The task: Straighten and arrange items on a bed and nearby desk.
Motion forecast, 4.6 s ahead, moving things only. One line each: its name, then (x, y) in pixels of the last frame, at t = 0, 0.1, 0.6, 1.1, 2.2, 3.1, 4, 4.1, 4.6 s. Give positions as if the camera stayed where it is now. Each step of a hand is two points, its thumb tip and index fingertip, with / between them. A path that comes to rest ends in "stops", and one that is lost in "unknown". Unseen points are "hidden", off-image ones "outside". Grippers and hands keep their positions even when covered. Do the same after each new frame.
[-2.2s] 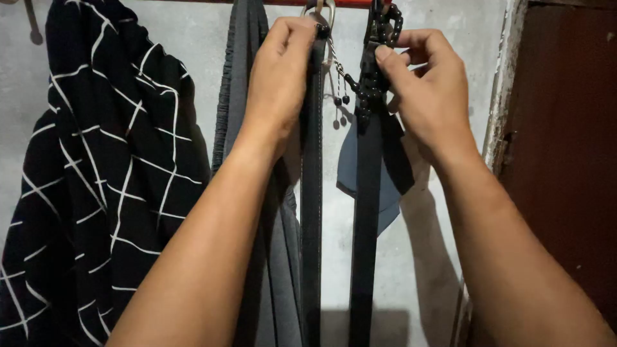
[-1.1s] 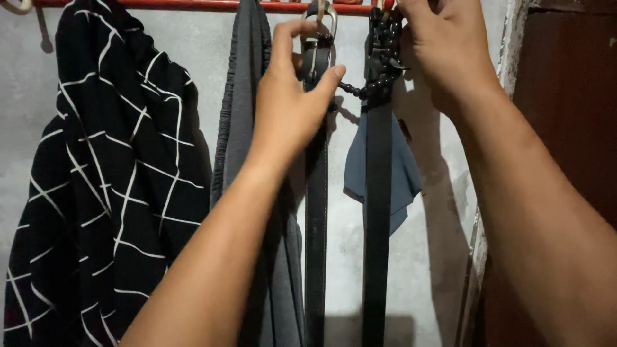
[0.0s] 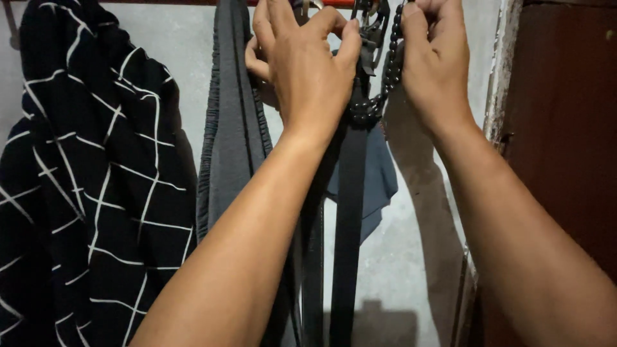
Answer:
black bead string: (378, 98) (380, 98) (381, 94) (376, 94) (354, 85) (313, 74) (308, 28) stops
black belt with dark square buckle: (349, 198) (349, 197) (353, 193) (351, 192) (307, 210) (320, 233) stops
left hand: (353, 24)/(342, 34) (357, 23)/(346, 33) (360, 5)/(349, 14) outside/(333, 5) (302, 21)/(283, 10) outside (364, 88)/(363, 48) (368, 92)/(370, 48) (363, 104)/(365, 58)
right hand: (412, 7)/(410, 10) (410, 14)/(410, 18) (409, 15)/(407, 18) (411, 15)/(408, 17) (374, 7)/(377, 5) outside (373, 67)/(384, 20) (373, 72)/(381, 27) (367, 87)/(380, 45)

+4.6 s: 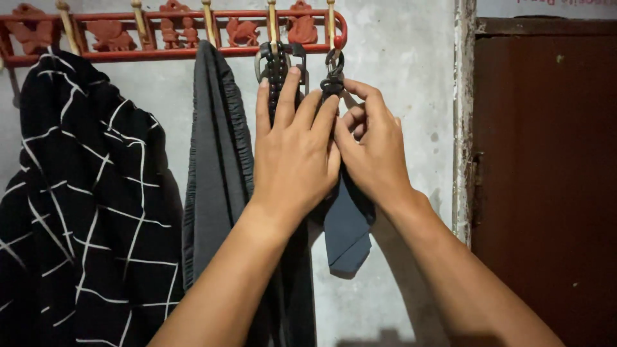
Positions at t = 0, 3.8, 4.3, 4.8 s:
blue-grey pouch with orange logo: (347, 214) (347, 214) (347, 214) (342, 198)
right hand: (338, 119)/(346, 83) outside outside (346, 248)/(373, 237)

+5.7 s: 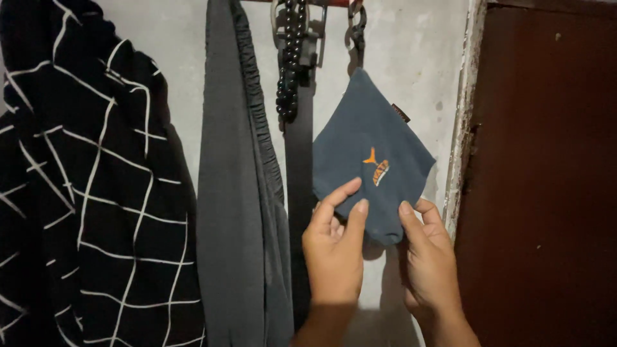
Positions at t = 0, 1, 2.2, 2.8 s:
blue-grey pouch with orange logo: (372, 162) (336, 159) (344, 148) (354, 162)
left hand: (370, 209)/(362, 182) (341, 219)/(323, 179) (368, 239)/(366, 191) (270, 290)/(250, 246)
right hand: (408, 206)/(401, 199) (356, 185)/(354, 145) (336, 186)/(363, 138) (289, 260)/(298, 230)

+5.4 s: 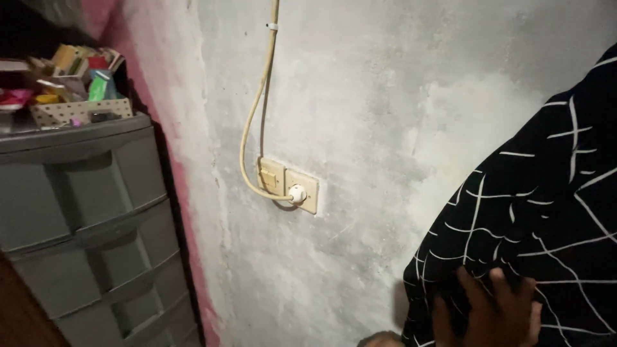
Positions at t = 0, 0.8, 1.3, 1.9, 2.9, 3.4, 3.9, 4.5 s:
left hand: outside/(395, 343) (310, 230)/(290, 211) (302, 202)/(294, 190) (299, 210)/(272, 177) (377, 251)/(384, 220) (373, 250)/(381, 220) (377, 256)/(384, 222) outside/(511, 332)
right hand: (436, 301)/(461, 279) (401, 296)/(423, 264) (460, 286)/(472, 279) (423, 263)/(451, 260) (406, 269)/(431, 254) (368, 206)/(405, 175) (415, 245)/(469, 220) outside/(461, 335)

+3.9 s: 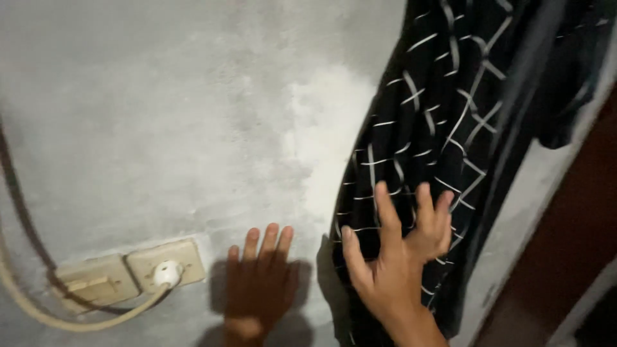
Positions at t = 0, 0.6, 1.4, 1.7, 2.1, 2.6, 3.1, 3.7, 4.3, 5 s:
left hand: (297, 265)/(288, 231) (419, 282)/(427, 244) (411, 262)/(421, 233) (384, 268)/(389, 244) (444, 265)/(434, 245) (537, 289)/(546, 263) (589, 288)/(601, 265) outside outside outside
right hand: (345, 233)/(382, 189) (363, 307)/(372, 270) (437, 277)/(462, 237) (437, 288)/(466, 244) (483, 243)/(510, 215) (520, 251)/(554, 227) (608, 279)/outside outside outside outside

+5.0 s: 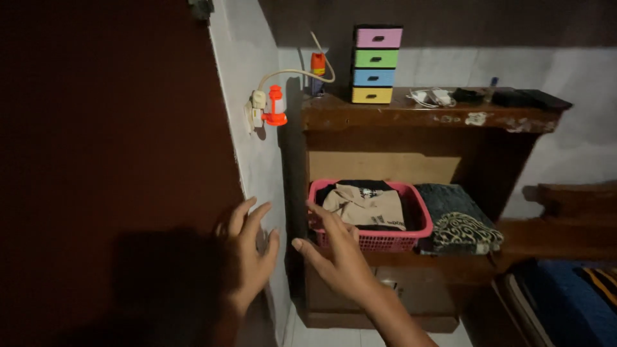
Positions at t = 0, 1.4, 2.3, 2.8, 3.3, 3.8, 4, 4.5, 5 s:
left hand: (276, 231)/(268, 203) (278, 123)/(270, 109) (269, 97)/(262, 84) (270, 102)/(267, 94) (269, 97)/(265, 90) (272, 106)/(267, 92) (267, 112)/(266, 95) (289, 104)/(293, 84) (319, 88)/(316, 82)
right hand: (296, 244)/(308, 202) (279, 125)/(281, 106) (280, 125)/(279, 106) (278, 122)/(278, 109) (282, 120)/(279, 109) (284, 119)/(279, 107) (297, 106)/(297, 95) (306, 103)/(313, 82) (305, 101)/(310, 81)

